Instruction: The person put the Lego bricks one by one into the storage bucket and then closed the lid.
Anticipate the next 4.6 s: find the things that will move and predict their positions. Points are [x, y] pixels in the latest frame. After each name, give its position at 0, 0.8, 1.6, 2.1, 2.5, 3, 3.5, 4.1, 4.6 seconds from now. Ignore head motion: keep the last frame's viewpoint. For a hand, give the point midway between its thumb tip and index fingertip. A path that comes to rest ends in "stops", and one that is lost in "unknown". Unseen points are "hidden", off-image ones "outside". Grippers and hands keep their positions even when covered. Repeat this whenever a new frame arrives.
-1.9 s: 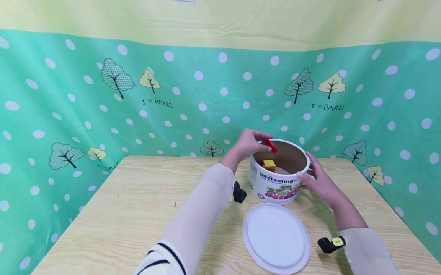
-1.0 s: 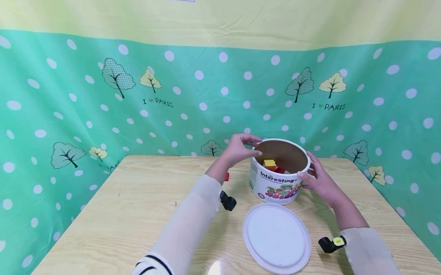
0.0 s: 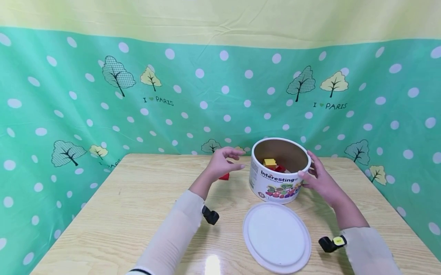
red Lego brick: [225, 176] [225, 176] [225, 176] [224, 176] [224, 174] [225, 170] [228, 164] [236, 152] [246, 142]
left hand: [242, 160] [229, 167] [222, 173] [221, 178] [221, 177] [222, 171] [225, 166] [233, 154] [244, 144]

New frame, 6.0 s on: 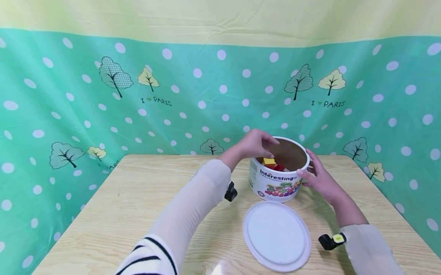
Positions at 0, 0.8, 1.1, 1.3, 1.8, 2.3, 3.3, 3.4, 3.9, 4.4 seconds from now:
round white bucket lid: [277, 236] [277, 236] [277, 236] [277, 236] [277, 236] [277, 236] [276, 236] [276, 236] [277, 231] [277, 216]
left hand: [274, 152] [258, 152] [249, 157] [246, 163] [235, 181] [233, 201] [242, 227] [242, 227] [242, 221] [240, 209]

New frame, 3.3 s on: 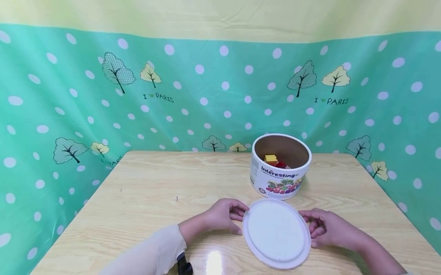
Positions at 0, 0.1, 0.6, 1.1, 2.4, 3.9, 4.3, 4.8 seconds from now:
round white bucket lid: [276, 233] [277, 233] [278, 228] [278, 213] [275, 180] [284, 154] [284, 151] [283, 149]
left hand: [243, 224] [243, 224] [243, 218] [241, 206] [239, 173] [252, 153] [253, 149] [254, 150]
right hand: [303, 229] [304, 229] [307, 225] [307, 214] [306, 184] [315, 163] [314, 155] [312, 153]

